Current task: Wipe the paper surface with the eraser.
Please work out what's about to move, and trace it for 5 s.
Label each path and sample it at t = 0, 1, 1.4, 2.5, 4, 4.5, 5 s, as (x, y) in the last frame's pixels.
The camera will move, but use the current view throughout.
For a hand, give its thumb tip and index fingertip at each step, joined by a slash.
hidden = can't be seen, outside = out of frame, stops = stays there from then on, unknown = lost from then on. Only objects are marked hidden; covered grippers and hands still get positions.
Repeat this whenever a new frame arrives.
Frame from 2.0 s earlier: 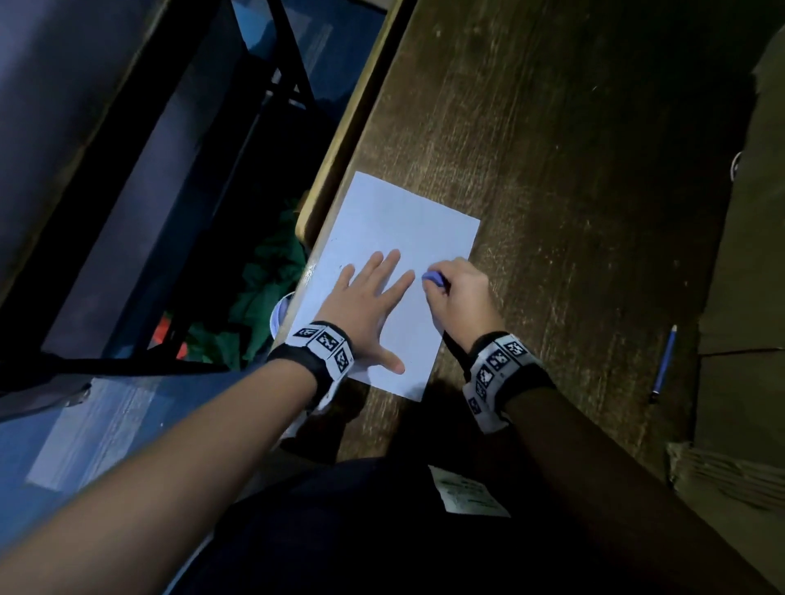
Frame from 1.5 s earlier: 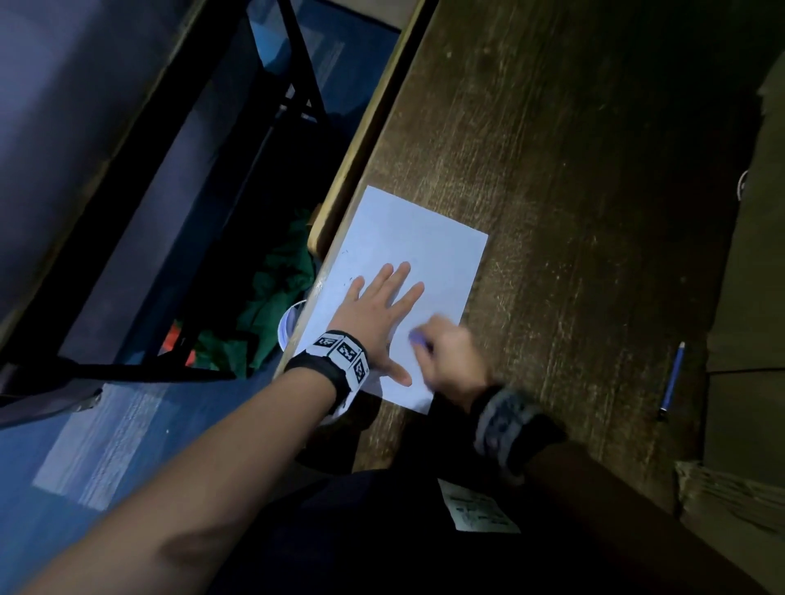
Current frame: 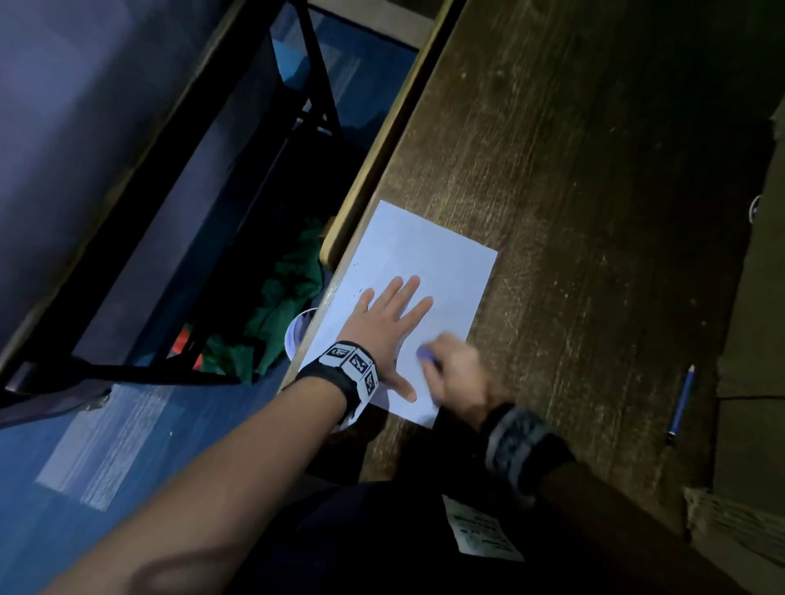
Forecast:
white paper sheet: (405, 309) (405, 309) (405, 309) (411, 320) (427, 335) stops
small purple eraser: (426, 355) (465, 293) (463, 302) (457, 391) (382, 342) (383, 341) (416, 289)
left hand: (414, 395)/(425, 294) (413, 396)/(425, 296) (415, 397)/(425, 296) (413, 393)/(437, 313) (369, 387)/(392, 283) stops
right hand: (422, 361)/(420, 366) (464, 295)/(459, 297) (463, 305)/(458, 306) (455, 398)/(451, 394) (380, 348)/(383, 356) (381, 346)/(384, 355) (416, 287)/(417, 298)

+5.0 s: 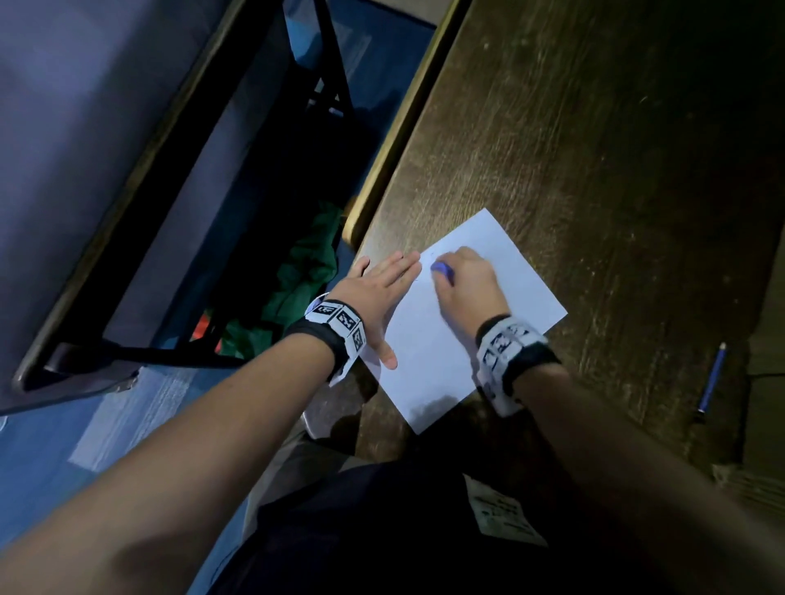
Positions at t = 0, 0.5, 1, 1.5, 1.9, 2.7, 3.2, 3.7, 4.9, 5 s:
white paper sheet: (453, 315) (453, 315) (453, 315) (453, 315) (467, 307) (492, 306) stops
small purple eraser: (440, 267) (408, 355) (429, 294) (444, 290) (465, 316) (458, 257) (416, 318) (460, 248) (435, 296) (454, 262)
left hand: (394, 369)/(416, 261) (395, 366)/(415, 261) (394, 370)/(415, 262) (396, 371)/(417, 261) (394, 328)/(417, 253) (417, 343)/(424, 244) stops
right hand: (441, 266)/(442, 277) (406, 361)/(409, 370) (428, 295)/(431, 306) (443, 292)/(442, 299) (461, 321)/(463, 325) (459, 258)/(454, 264) (411, 319)/(421, 334) (461, 247)/(458, 259) (431, 299)/(438, 310) (453, 263)/(457, 275)

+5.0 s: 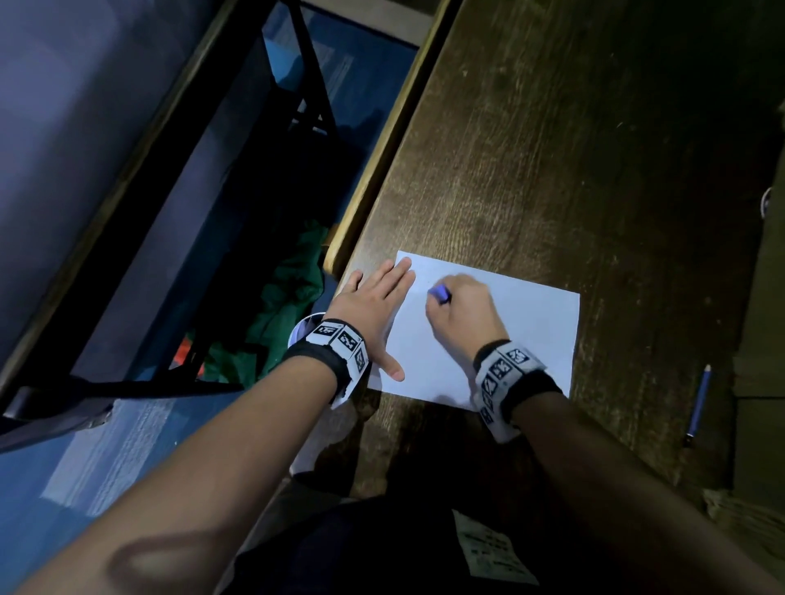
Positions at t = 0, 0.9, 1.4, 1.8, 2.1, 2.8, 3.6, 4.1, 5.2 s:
small purple eraser: (438, 292) (418, 316) (431, 299) (406, 334) (421, 296) (417, 308) (412, 332) (412, 331) (422, 316)
right hand: (437, 293)/(442, 305) (414, 320)/(419, 331) (428, 301)/(427, 308) (402, 342)/(403, 348) (418, 298)/(417, 306) (416, 311)/(414, 315) (406, 335)/(405, 339) (408, 335)/(410, 342) (419, 320)/(416, 326)

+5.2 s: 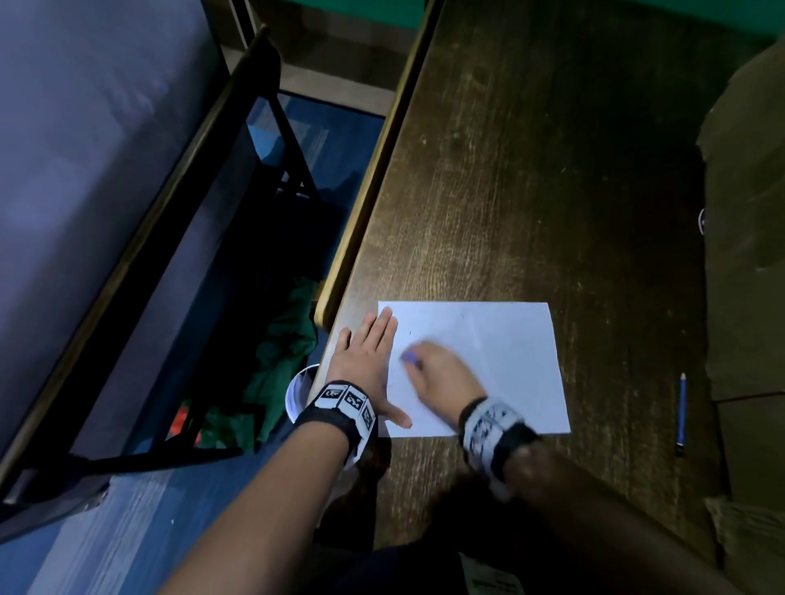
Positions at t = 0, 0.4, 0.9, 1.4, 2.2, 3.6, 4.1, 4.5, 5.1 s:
white paper sheet: (467, 367) (467, 367) (467, 367) (461, 319) (419, 338) (406, 340) (448, 341) (447, 361) (446, 363)
small purple eraser: (410, 357) (438, 319) (421, 348) (482, 372) (469, 343) (491, 369) (471, 399) (433, 383) (415, 350)
left hand: (408, 417)/(390, 315) (412, 423)/(390, 317) (413, 424)/(389, 316) (400, 442)/(380, 348) (411, 429)/(388, 365) (442, 441)/(450, 358) (385, 395)/(414, 346) (424, 433)/(375, 345) (414, 444)/(371, 340)
right hand: (407, 361)/(405, 367) (436, 322)/(433, 326) (420, 350)/(417, 353) (478, 376)/(474, 378) (469, 346)/(465, 349) (488, 372)/(487, 368) (471, 403)/(469, 400) (429, 386)/(429, 391) (411, 355)/(413, 363)

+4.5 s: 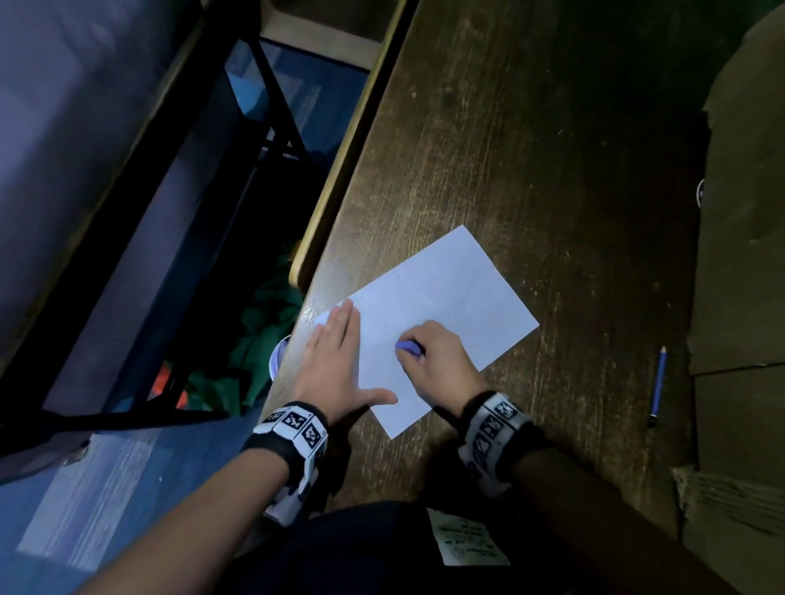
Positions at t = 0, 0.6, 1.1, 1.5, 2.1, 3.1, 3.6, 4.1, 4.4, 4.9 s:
small purple eraser: (408, 347) (392, 314) (436, 283) (427, 285) (388, 306) (400, 322) (430, 308) (442, 310) (416, 330) (445, 321)
left hand: (398, 397)/(351, 308) (386, 407)/(348, 303) (385, 407)/(348, 302) (385, 407)/(346, 301) (385, 407)/(345, 300) (385, 407)/(347, 302) (384, 408)/(347, 302) (384, 411)/(347, 302) stops
right hand: (404, 350)/(404, 355) (388, 318)/(389, 327) (433, 284)/(430, 290) (422, 286)/(419, 289) (384, 310)/(384, 318) (397, 327)/(395, 335) (426, 309)/(423, 315) (442, 310)/(438, 316) (410, 332)/(413, 343) (443, 321)/(442, 324)

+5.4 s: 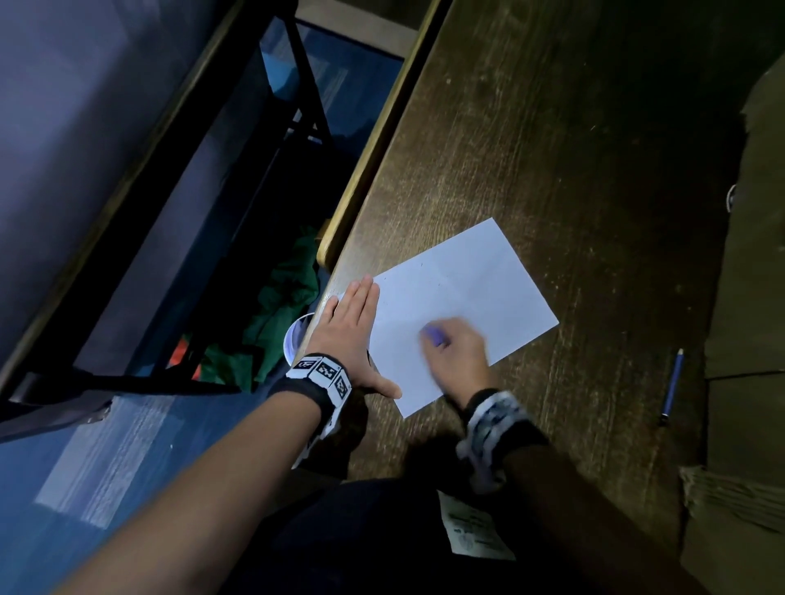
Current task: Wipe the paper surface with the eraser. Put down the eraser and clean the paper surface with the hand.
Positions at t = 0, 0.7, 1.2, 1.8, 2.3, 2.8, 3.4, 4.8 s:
white paper sheet: (444, 314) (444, 314) (444, 314) (444, 314) (444, 314) (444, 314) (440, 321) (396, 356)
small purple eraser: (433, 335) (472, 291) (430, 284) (427, 288) (480, 292) (584, 299) (593, 303) (593, 303)
left hand: (403, 392)/(371, 282) (403, 395)/(371, 282) (403, 392)/(371, 281) (403, 390)/(370, 281) (402, 393)/(372, 281) (404, 395)/(372, 280) (393, 398)/(374, 281) (472, 392)/(462, 337)
right hand: (428, 336)/(425, 341) (471, 291)/(466, 298) (425, 288)/(423, 296) (423, 293)/(420, 302) (472, 294)/(469, 295) (584, 295)/(590, 289) (506, 314)/(537, 297) (480, 365)/(487, 362)

